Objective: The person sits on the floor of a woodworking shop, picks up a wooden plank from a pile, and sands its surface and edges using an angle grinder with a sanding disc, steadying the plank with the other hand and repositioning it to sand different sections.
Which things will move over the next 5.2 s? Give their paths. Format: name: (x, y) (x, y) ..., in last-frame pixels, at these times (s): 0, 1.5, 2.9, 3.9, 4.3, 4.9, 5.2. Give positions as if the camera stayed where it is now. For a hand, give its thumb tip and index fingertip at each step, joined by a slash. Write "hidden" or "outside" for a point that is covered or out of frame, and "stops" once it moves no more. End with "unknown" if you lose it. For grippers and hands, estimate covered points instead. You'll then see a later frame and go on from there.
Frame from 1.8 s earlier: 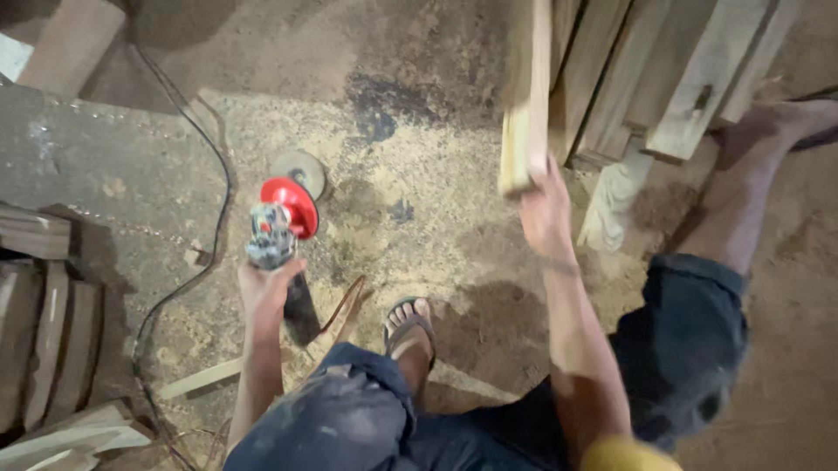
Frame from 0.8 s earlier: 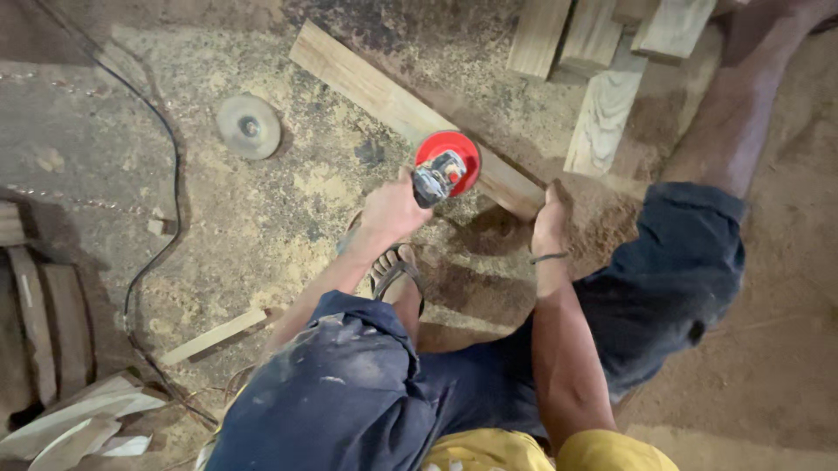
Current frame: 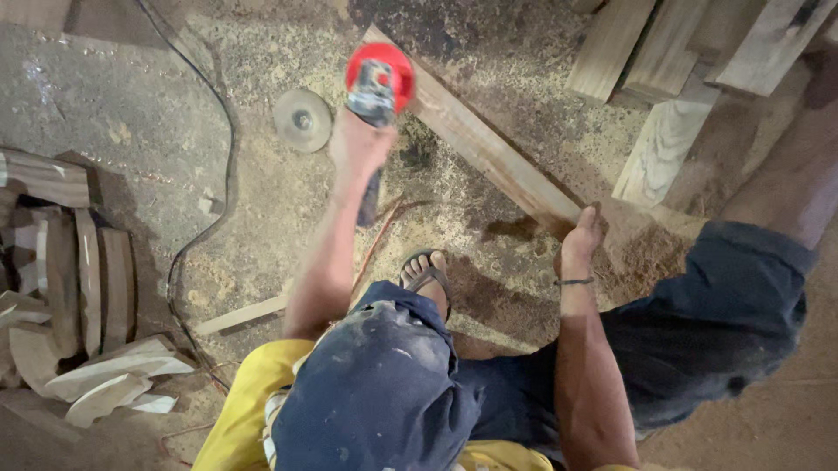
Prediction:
angle grinder with red sanding disc: (372, 111) (393, 170) (321, 137) (442, 205) (410, 147) (345, 177) (287, 178)
curved pale wooden plank: (474, 139) (438, 140) (425, 132) (441, 137) (456, 138) (438, 126) (419, 90)
left hand: (393, 124)/(376, 115) (397, 191)/(388, 161) (338, 146)/(310, 142) (436, 221)/(420, 195) (419, 174)/(393, 147) (363, 186)/(341, 166) (310, 179)/(296, 159)
right hand: (599, 187)/(597, 183) (555, 188)/(552, 183) (541, 180)/(531, 178) (562, 181)/(565, 181) (580, 181)/(576, 183) (501, 164)/(533, 135) (440, 154)/(466, 122)

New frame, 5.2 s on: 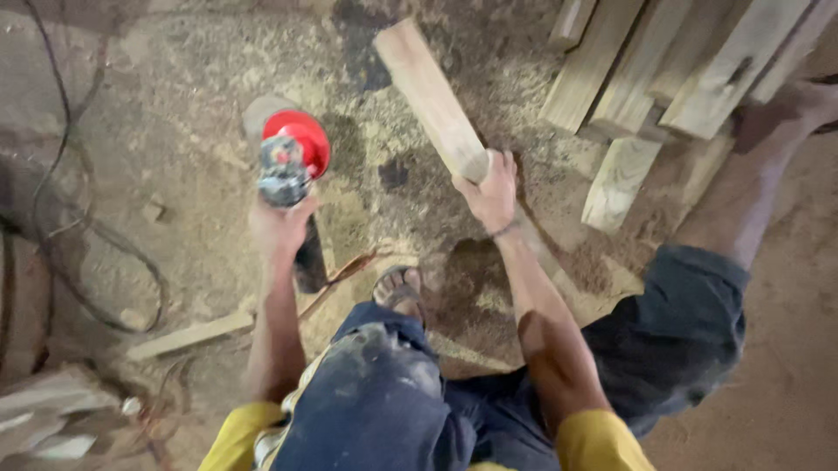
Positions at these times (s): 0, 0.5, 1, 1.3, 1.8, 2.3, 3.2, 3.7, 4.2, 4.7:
angle grinder with red sanding disc: (288, 190) (311, 173) (372, 184) (456, 218) (359, 141) (432, 211) (408, 158) (369, 135) (440, 199) (411, 189)
curved pale wooden plank: (437, 107) (524, 185) (504, 164) (477, 180) (477, 181) (474, 178) (475, 178) (474, 176) (482, 180) (475, 180)
left hand: (315, 192)/(299, 169) (334, 184)/(320, 167) (384, 209)/(367, 186) (447, 236)/(433, 207) (373, 164)/(341, 143) (429, 227)/(406, 204) (411, 182)/(384, 159) (383, 159)/(360, 144) (435, 219)/(413, 194) (418, 205)/(403, 187)
right hand: (453, 175)/(483, 145) (523, 174)/(510, 175) (587, 239)/(612, 206) (544, 270)/(568, 236) (540, 267)/(560, 238) stops

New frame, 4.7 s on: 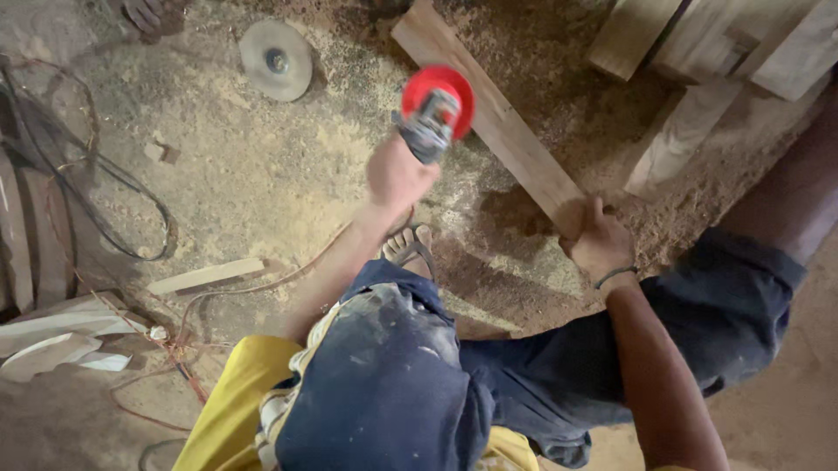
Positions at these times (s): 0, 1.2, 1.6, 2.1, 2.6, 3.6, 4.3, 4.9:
angle grinder with red sanding disc: (424, 139) (438, 116) (437, 120) (389, 139) (390, 199) (475, 210) (393, 118) (476, 204)
curved pale wooden plank: (500, 128) (504, 130) (502, 136) (502, 162) (485, 161) (500, 158) stops
left hand: (431, 158)/(414, 136) (431, 143)/(411, 113) (439, 151)/(413, 117) (407, 167)/(383, 144) (404, 217)/(383, 198) (467, 227)/(453, 196) (402, 143)/(392, 125) (462, 222)/(449, 191)
right hand: (561, 240)/(593, 202) (560, 240)/(592, 209) (555, 248)/(588, 212) (550, 261)/(577, 233) (529, 237)/(556, 204) (532, 235)/(587, 203) (536, 237)/(575, 227) (535, 240)/(576, 221)

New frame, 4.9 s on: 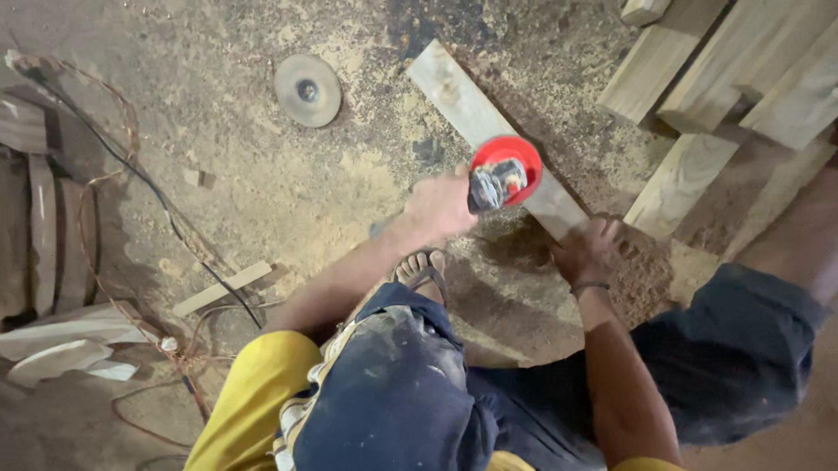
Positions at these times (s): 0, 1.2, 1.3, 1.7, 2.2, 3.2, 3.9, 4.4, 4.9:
angle grinder with red sanding disc: (482, 194) (414, 144) (454, 187) (398, 125) (457, 167) (384, 93) (391, 97) (404, 102) (443, 143)
left hand: (467, 213)/(454, 180) (423, 171)/(409, 149) (453, 214)/(432, 189) (415, 150)/(407, 143) (457, 194)/(439, 165) (394, 124)/(383, 107) (407, 122)/(399, 111) (416, 128)/(406, 113) (442, 176)/(425, 141)
right hand: (546, 240)/(591, 220) (538, 237)/(588, 224) (537, 240)/(585, 223) (542, 237)/(585, 227) (545, 231)/(592, 226) (547, 237)/(593, 221) (546, 235)/(584, 224) (546, 235)/(575, 230) (552, 237)/(574, 233)

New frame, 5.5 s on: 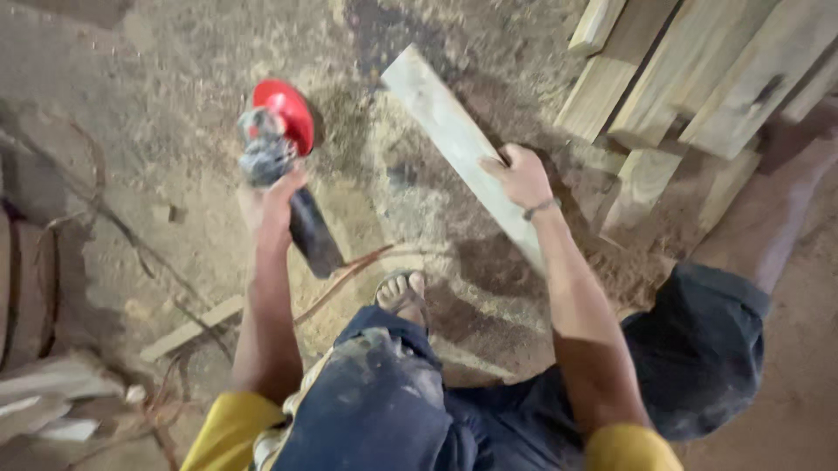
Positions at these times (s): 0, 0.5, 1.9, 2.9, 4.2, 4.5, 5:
angle grinder with red sanding disc: (278, 173) (277, 168) (370, 159) (387, 152) (364, 126) (453, 215) (394, 151)
curved pale wooden plank: (474, 160) (495, 160) (474, 184) stops
left hand: (301, 174)/(285, 154) (299, 173)/(285, 150) (383, 181)/(365, 173) (390, 177)/(374, 154) (383, 144)/(374, 128) (448, 235)/(429, 206) (404, 178)/(390, 161)
right hand: (480, 158)/(497, 163) (512, 193)/(501, 187) (500, 249)/(543, 229) (502, 242)/(544, 226) (509, 244)/(545, 226) (508, 239)/(547, 225) (515, 244)/(543, 228)

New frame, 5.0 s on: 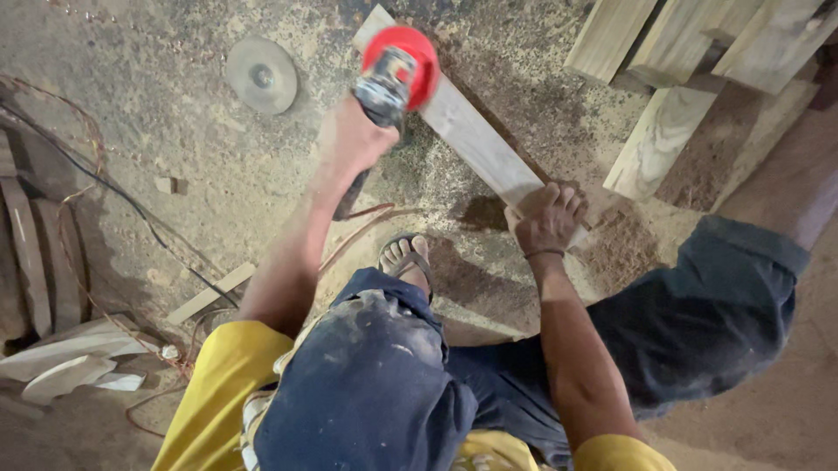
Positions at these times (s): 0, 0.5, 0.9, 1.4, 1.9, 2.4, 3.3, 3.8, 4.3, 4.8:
angle grinder with red sanding disc: (377, 105) (405, 148) (441, 186) (434, 193) (313, 86) (402, 148) (263, 124) (293, 143) (300, 145) (336, 144)
curved pale wooden plank: (471, 136) (472, 136) (468, 133) (460, 128) (454, 124) (464, 131) (470, 140) (596, 156) outside outside
left hand: (389, 134)/(374, 117) (405, 176)/(382, 151) (431, 203)/(412, 176) (419, 210)/(406, 181) (330, 104)/(320, 95) (400, 174)/(380, 139) (290, 132)/(275, 113) (303, 140)/(295, 123) (312, 120)/(304, 111) (355, 140)/(345, 123)
right hand: (517, 201)/(546, 182) (500, 200)/(550, 177) (501, 202)/(550, 179) (494, 198)/(549, 180) (501, 193)/(550, 179) (500, 197)/(549, 178) (497, 230)/(506, 203) (550, 275)/(558, 235) (745, 341)/(787, 358) (707, 50)/(755, 25)

